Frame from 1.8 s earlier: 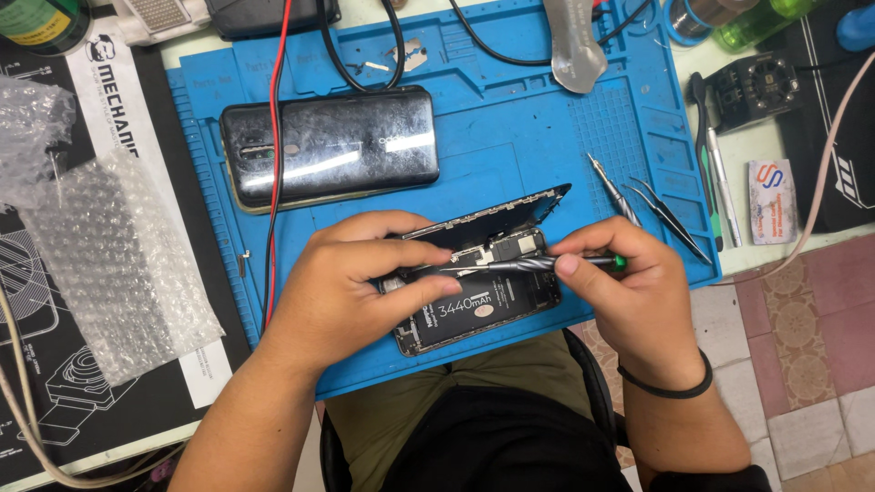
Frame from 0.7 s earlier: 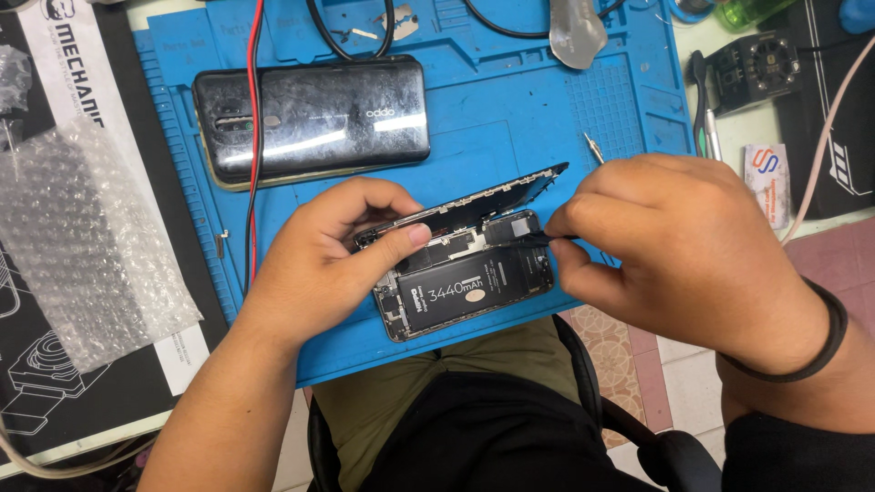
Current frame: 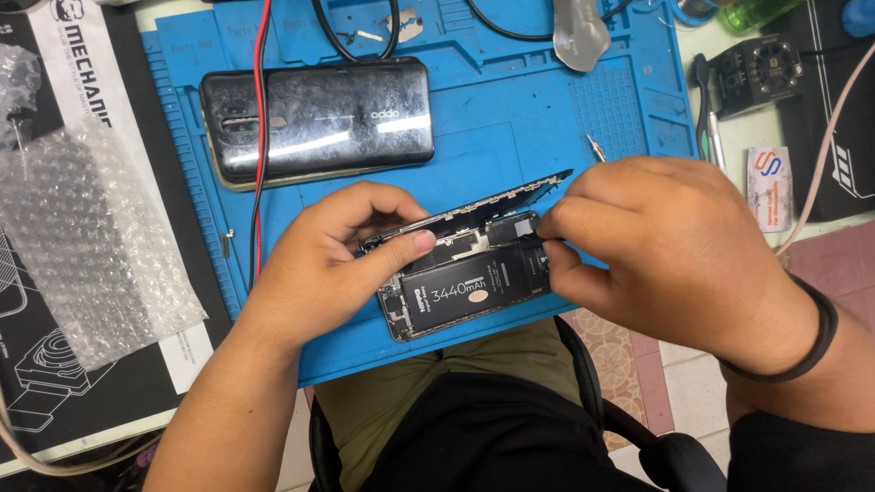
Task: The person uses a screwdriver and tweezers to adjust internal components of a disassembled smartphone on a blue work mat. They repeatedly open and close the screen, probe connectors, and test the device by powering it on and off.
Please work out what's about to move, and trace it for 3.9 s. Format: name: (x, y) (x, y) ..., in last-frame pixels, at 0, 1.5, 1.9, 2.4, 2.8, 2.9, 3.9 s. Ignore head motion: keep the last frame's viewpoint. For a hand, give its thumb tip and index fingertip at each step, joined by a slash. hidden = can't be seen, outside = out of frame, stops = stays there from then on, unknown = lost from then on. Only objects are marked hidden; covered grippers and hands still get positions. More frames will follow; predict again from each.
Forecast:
silver screwdriver with green cap: (530, 236) hidden hidden hidden (539, 242) (568, 242) (577, 227)
silver precision screwdriver: (599, 152) (599, 152) (599, 152) (599, 152) (599, 152) (599, 152) (630, 192)
right hand: (551, 255)/(563, 238) (518, 262)/(553, 241) (520, 251)/(547, 227) (513, 263)/(544, 233) (571, 267)/(598, 241) (598, 266)/(617, 236) (649, 221)/(659, 205)

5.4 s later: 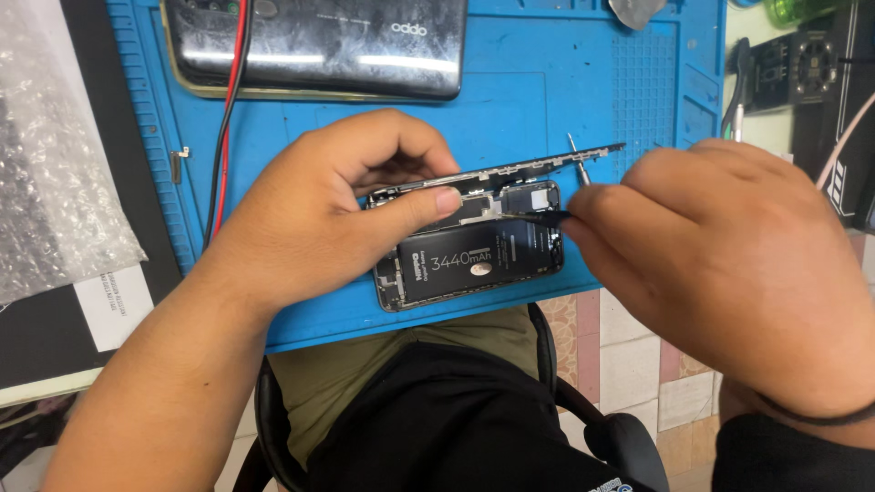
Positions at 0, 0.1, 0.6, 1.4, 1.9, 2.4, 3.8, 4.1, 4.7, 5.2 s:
silver screwdriver with green cap: (581, 169) (581, 169) (581, 169) (581, 169) (581, 169) (581, 169) (729, 158) (767, 190) stops
silver precision screwdriver: (547, 217) (539, 215) (537, 214) (589, 227) (669, 205) (640, 209) (744, 170) (759, 176) stops
left hand: (455, 206)/(452, 184) (453, 207)/(450, 185) (452, 207)/(450, 183) (440, 210)/(441, 179) (428, 215)/(429, 188) (398, 223)/(399, 191) (405, 246)/(410, 212) (416, 247)/(421, 212) (441, 333)/(427, 216) (425, 317)/(416, 178)
right hand: (578, 237)/(589, 208) (576, 235)/(596, 210) (557, 234)/(614, 224) (621, 250)/(662, 236) (687, 229)/(694, 220) (638, 239)/(654, 217) (731, 199)/(747, 186) (657, 217)/(688, 165) (560, 261)/(559, 225) (546, 282)/(546, 227)

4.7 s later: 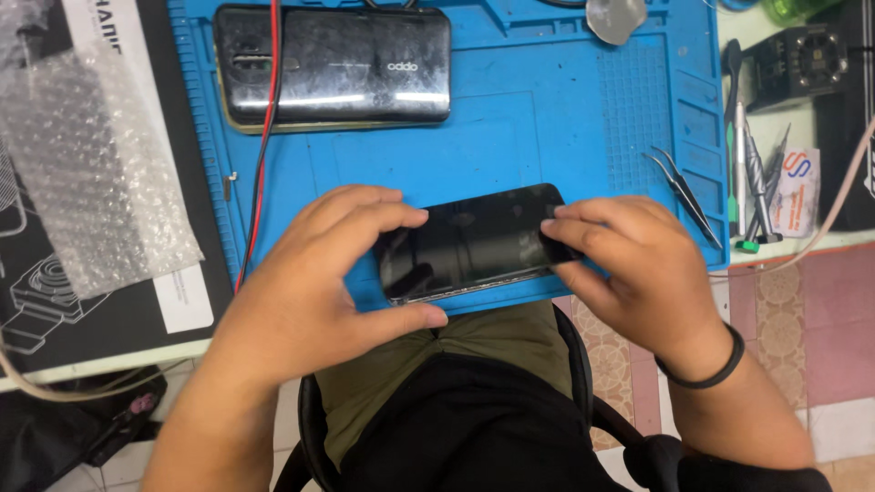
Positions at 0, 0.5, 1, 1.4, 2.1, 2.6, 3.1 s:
opened smartphone with black screen: (474, 243) (474, 245) (462, 249) (454, 251) (461, 251) (459, 252) (473, 223)
left hand: (437, 323)/(420, 218) (430, 314)/(410, 186) (428, 311)/(370, 191) (426, 307)/(375, 199) (417, 308)/(371, 211) (416, 310)/(384, 189) (469, 316)/(369, 122)
right hand: (561, 262)/(553, 226) (550, 284)/(545, 229) (499, 306)/(477, 204) (473, 302)/(426, 203) (511, 301)/(455, 189) (514, 299)/(460, 189) (503, 302)/(485, 167)

